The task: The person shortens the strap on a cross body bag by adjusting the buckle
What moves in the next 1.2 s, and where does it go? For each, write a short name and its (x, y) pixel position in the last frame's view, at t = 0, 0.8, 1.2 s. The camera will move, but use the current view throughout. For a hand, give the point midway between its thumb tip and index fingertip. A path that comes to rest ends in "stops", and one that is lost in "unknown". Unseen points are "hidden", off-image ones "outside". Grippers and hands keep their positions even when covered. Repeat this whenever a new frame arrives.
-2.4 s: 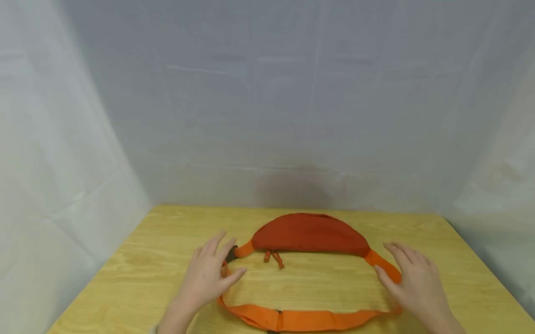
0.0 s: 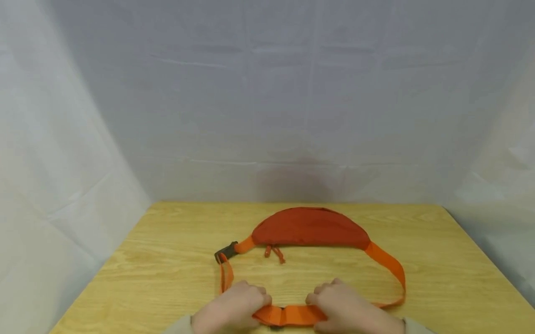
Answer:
left hand: (256, 312) (263, 294) (269, 274)
right hand: (303, 312) (300, 302) (299, 285)

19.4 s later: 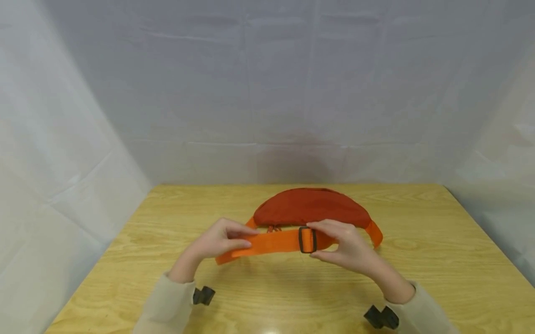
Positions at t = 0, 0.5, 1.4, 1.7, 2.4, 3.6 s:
left hand: (249, 238) (243, 238) (248, 238) (250, 239) (272, 227) (293, 234)
right hand: (300, 239) (303, 240) (302, 238) (301, 237) (298, 236) (304, 229)

